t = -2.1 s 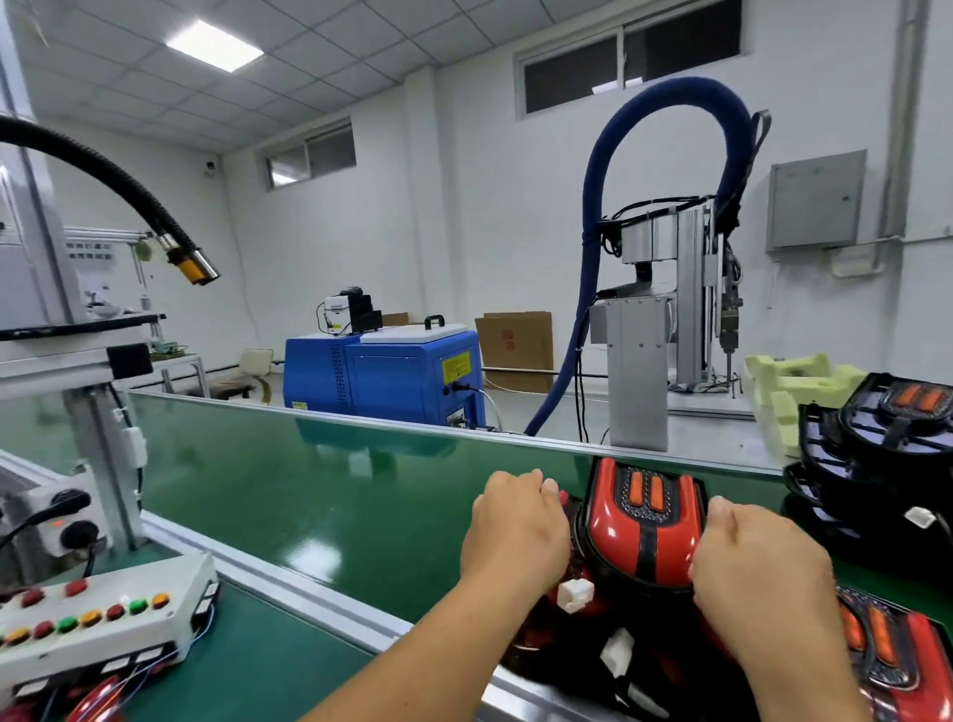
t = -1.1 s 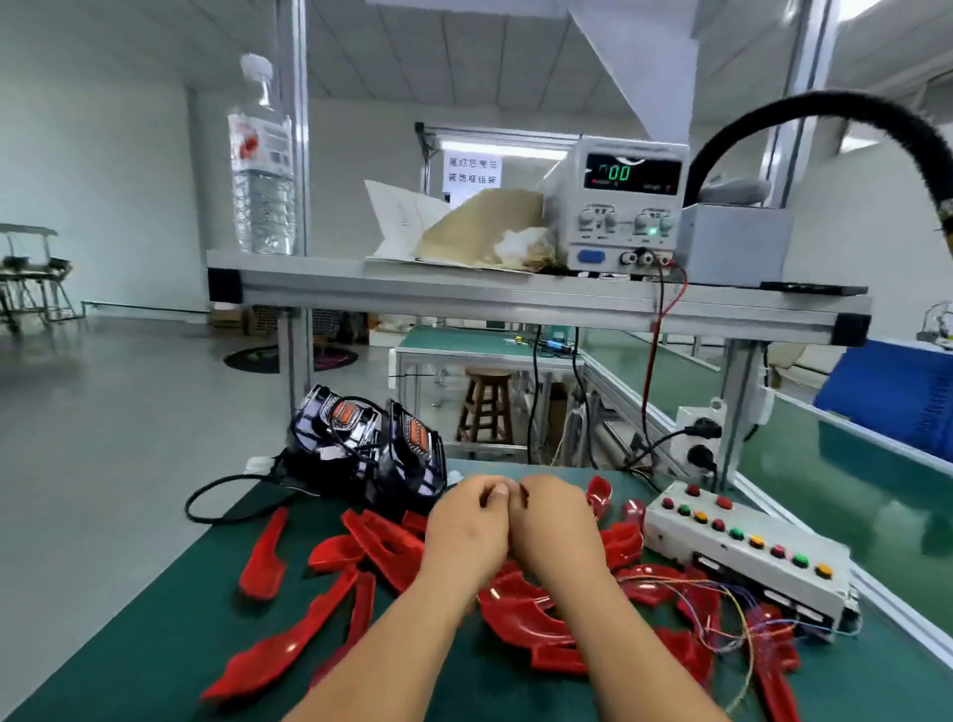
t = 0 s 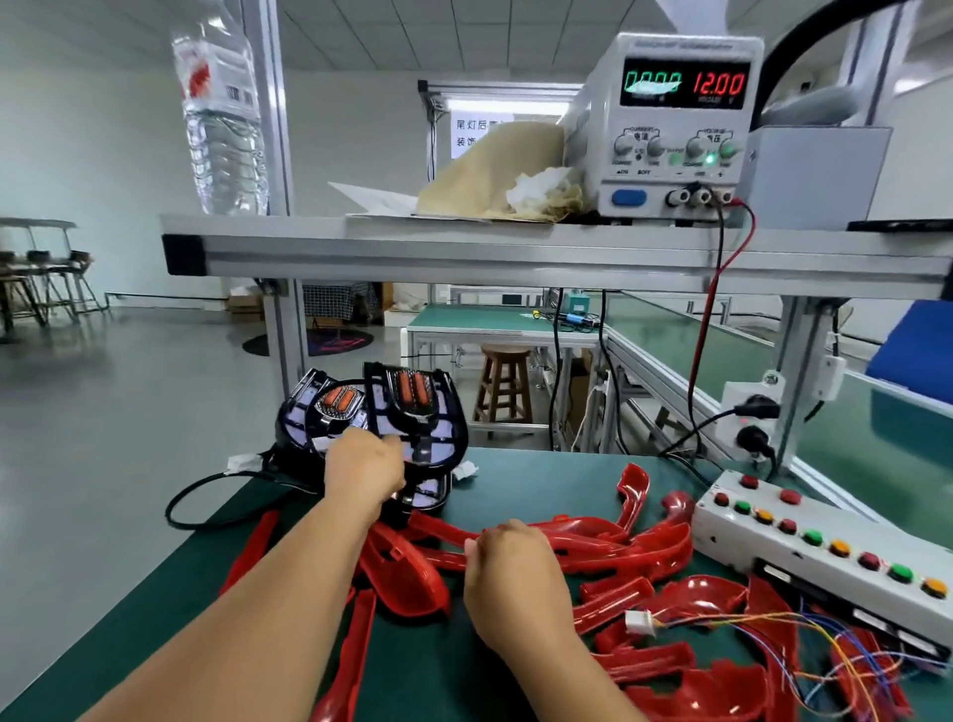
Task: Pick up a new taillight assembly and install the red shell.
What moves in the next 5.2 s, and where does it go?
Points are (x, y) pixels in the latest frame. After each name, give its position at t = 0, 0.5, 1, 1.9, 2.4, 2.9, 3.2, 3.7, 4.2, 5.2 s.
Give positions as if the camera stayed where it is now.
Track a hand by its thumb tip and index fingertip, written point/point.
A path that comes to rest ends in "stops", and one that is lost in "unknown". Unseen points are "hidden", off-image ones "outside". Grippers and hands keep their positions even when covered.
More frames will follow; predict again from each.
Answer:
black taillight assembly with cable: (415, 415) (481, 426) (507, 621) (423, 544) (464, 559) (480, 574) (484, 573) (530, 546) (550, 528) (563, 534)
curved red shell piece: hidden hidden hidden hidden (541, 598) (515, 620) (499, 624) (540, 589) (556, 583) (569, 585)
left hand: (381, 437)/(387, 462) (442, 483)/(474, 499) (382, 504)/(421, 515) (326, 487)/(373, 493) (365, 493)/(393, 504) (374, 496)/(407, 505) (388, 496)/(425, 506) (510, 602)/(507, 549) (532, 616)/(526, 578) (513, 580)/(507, 517)
right hand: (467, 523)/(482, 558) (582, 431)/(537, 453) (595, 542)/(560, 568) (542, 622)/(514, 580) (613, 541)/(612, 498) (575, 556)/(583, 508) (576, 567)/(556, 542) (611, 552)/(595, 532) (667, 533)/(591, 530) (630, 550)/(623, 499)

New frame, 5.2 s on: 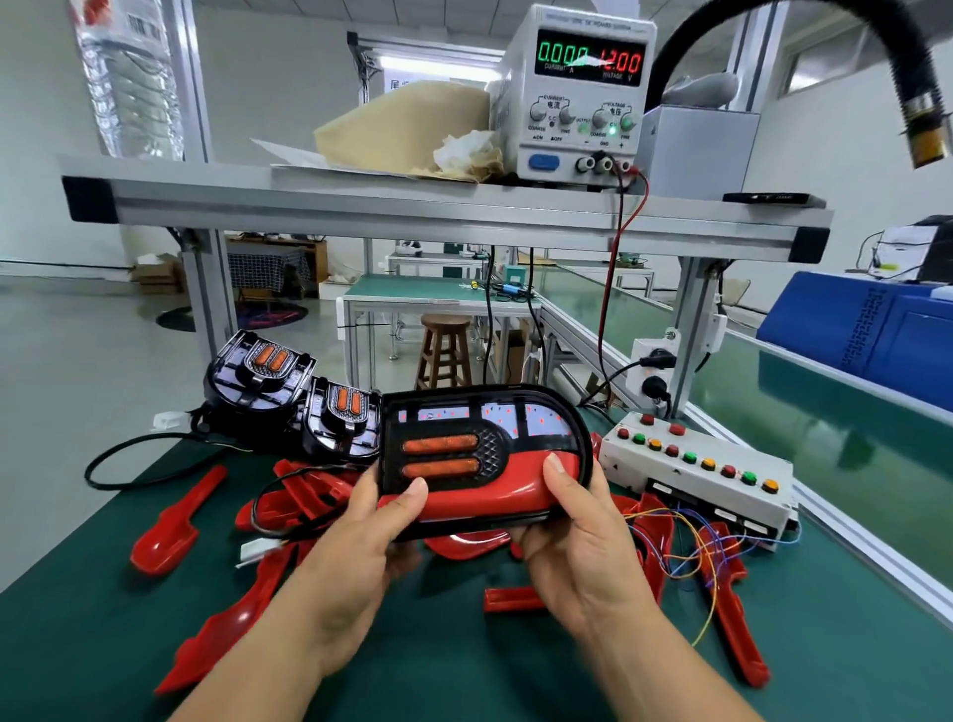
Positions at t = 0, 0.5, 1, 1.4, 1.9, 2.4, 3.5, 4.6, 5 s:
black taillight assembly with cable: (482, 457) (470, 459) (476, 457) (485, 452) (475, 462) (453, 492) (464, 532) (487, 496) (462, 510)
curved red shell piece: (485, 494) (475, 499) (480, 499) (488, 495) (479, 501) (461, 536) (473, 556) (500, 537) (478, 553)
curved red shell piece: (173, 527) (173, 527) (173, 527) (173, 527) (170, 518) (399, 349) (535, 451) (524, 429) (473, 443)
left hand: (436, 490)/(433, 445) (433, 508)/(423, 449) (436, 502)/(420, 451) (415, 484)/(429, 465) (175, 558)/(167, 547) (436, 373)/(428, 317) (522, 465)/(557, 416) (504, 431)/(494, 365) (393, 456)/(385, 417)
right hand: (535, 460)/(533, 424) (519, 466)/(515, 429) (523, 472)/(524, 430) (540, 464)/(525, 438) (529, 468)/(516, 442) (505, 492)/(496, 454) (554, 445)/(505, 436) (572, 437)/(542, 431) (540, 448)/(512, 453)

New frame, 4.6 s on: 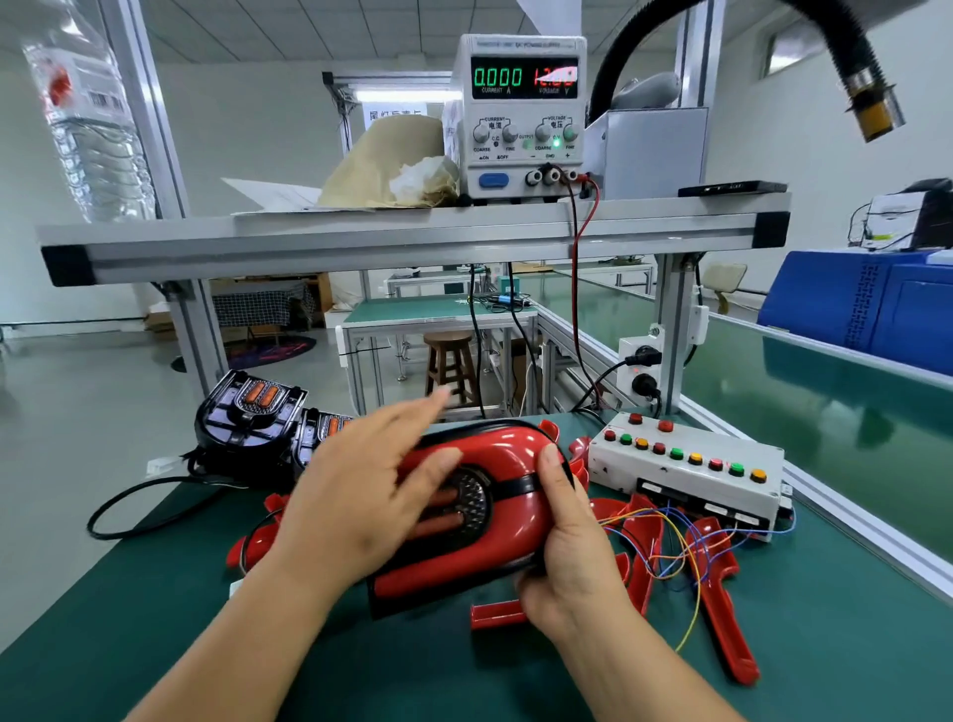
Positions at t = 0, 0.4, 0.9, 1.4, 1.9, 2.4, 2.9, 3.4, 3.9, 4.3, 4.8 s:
black taillight assembly with cable: (459, 514) (430, 530) (422, 542) (431, 547) (432, 551) (436, 558) (440, 554) (435, 559) stops
curved red shell piece: (474, 554) (449, 572) (438, 587) (448, 594) (448, 597) (455, 604) stops
curved red shell piece: (479, 445) (428, 464) (411, 480) (420, 482) (422, 487) (429, 493) (439, 485) (434, 492) (440, 497) stops
left hand: (458, 449)/(451, 384) (351, 484)/(351, 445) (358, 483)/(344, 460) (366, 493)/(363, 474) (364, 484)/(369, 473) (394, 518)/(402, 481) (391, 517)/(405, 479) (384, 525)/(406, 483) (383, 511)/(402, 478) (384, 523)/(403, 487) (394, 515)/(408, 487)
right hand: (534, 447)/(513, 443) (502, 462)/(485, 468) (493, 483)/(480, 472) (491, 478)/(485, 470) (488, 475)/(471, 485) (499, 471)/(484, 484) (504, 459)/(483, 483) (498, 469)/(480, 487) (520, 459)/(485, 493) (527, 453)/(491, 488) (520, 453)/(481, 491)

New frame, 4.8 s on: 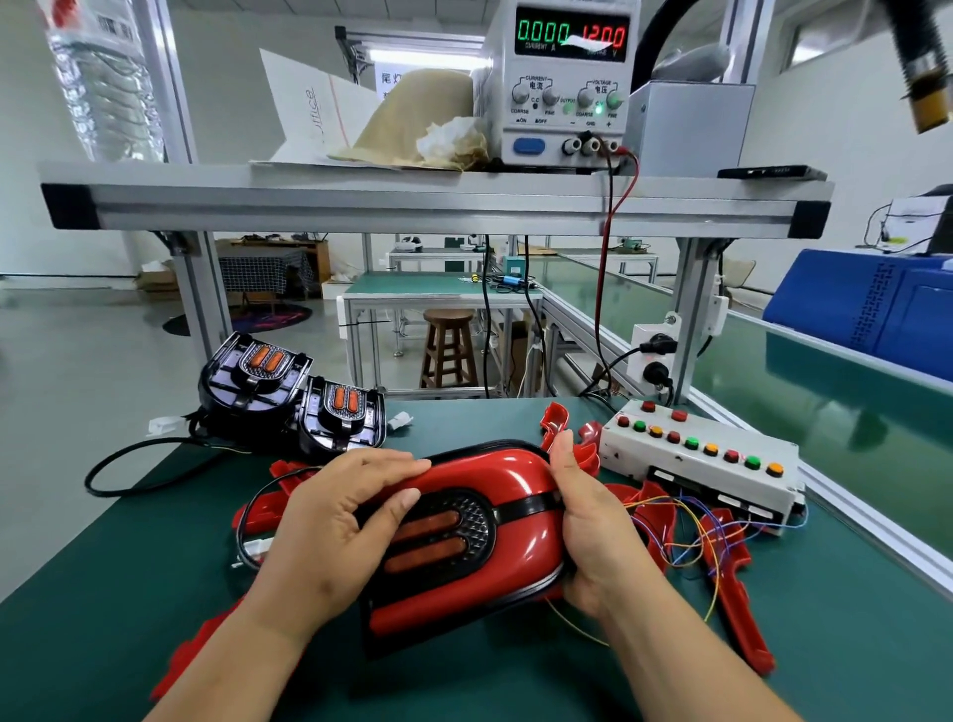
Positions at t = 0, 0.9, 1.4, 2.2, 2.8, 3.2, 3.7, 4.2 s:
black taillight assembly with cable: (459, 539) (452, 531) (447, 532) (448, 525) (451, 528) (447, 530) (440, 534) (435, 529)
curved red shell piece: (475, 587) (464, 582) (462, 582) (459, 577) (463, 580) (457, 584) (449, 589) (447, 581)
curved red shell piece: (466, 472) (454, 471) (453, 469) (450, 464) (453, 468) (449, 474) (443, 479) (442, 471)
left hand: (412, 489)/(429, 461) (390, 462)/(388, 458) (388, 459)/(393, 461) (382, 455)/(391, 446) (389, 459)/(399, 453) (416, 482)/(388, 450) (395, 462)/(383, 458) (386, 455)/(389, 451)
right hand: (546, 432)/(499, 469) (506, 472)/(496, 458) (510, 465)/(488, 473) (513, 474)/(494, 469) (510, 468)/(491, 472) (501, 479)/(489, 471) (499, 484)/(480, 469) (500, 479)/(480, 479)

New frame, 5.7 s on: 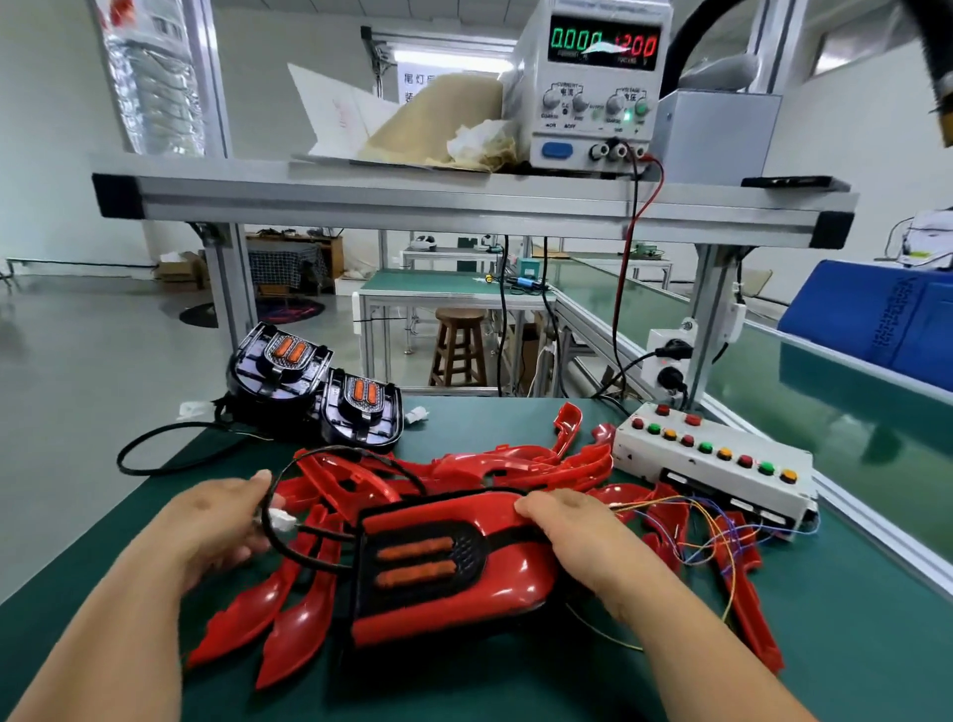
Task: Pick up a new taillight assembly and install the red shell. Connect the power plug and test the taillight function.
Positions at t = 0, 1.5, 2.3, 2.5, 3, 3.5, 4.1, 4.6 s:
black taillight assembly with cable: (453, 566) (457, 578) (459, 576) (459, 575) (460, 576) (463, 576) (469, 578) (464, 553)
curved red shell piece: (466, 604) (473, 619) (473, 619) (473, 619) (473, 619) (473, 619) (473, 619) (477, 585)
curved red shell piece: (454, 512) (490, 524) (490, 524) (490, 524) (490, 524) (490, 524) (490, 524) (476, 511)
white power plug with colored wires: hidden (554, 440) (542, 457) (542, 457) (539, 455) (537, 462) (549, 478) (552, 484)
left hand: (265, 470)/(281, 507) (520, 444)/(526, 426) (528, 460)/(535, 446) (525, 464)/(534, 445) (534, 470)/(546, 442) (541, 471)/(556, 458) (510, 523)/(509, 440) (405, 662)/(397, 456)
right hand: (515, 492)/(515, 524) (571, 442)/(567, 450) (562, 452)/(561, 462) (564, 453)/(556, 459) (559, 454)/(552, 457) (563, 448)/(569, 475) (578, 457)/(576, 478) (574, 472)/(571, 477)

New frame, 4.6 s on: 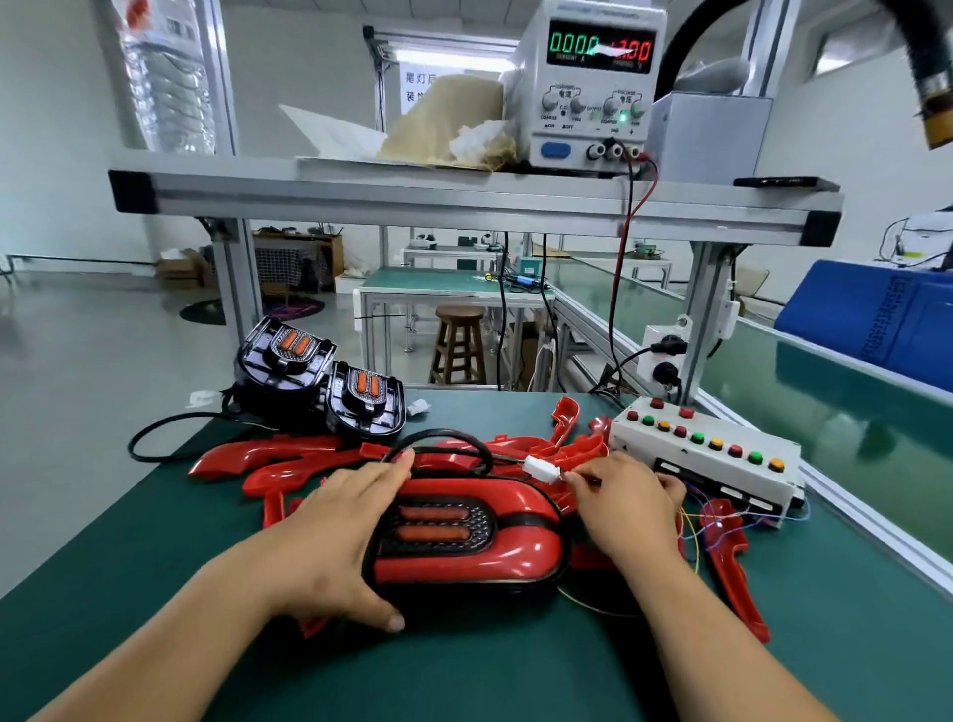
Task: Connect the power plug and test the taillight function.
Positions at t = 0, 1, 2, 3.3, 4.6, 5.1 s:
left hand: (409, 634)/(401, 440) (399, 602)/(401, 445) (395, 607)/(397, 447) (394, 602)/(399, 448) stops
right hand: (570, 461)/(567, 465) (569, 439)/(616, 425) (580, 413)/(628, 418) (568, 430)/(606, 421) (645, 463)/(692, 453) (649, 459)/(694, 451)

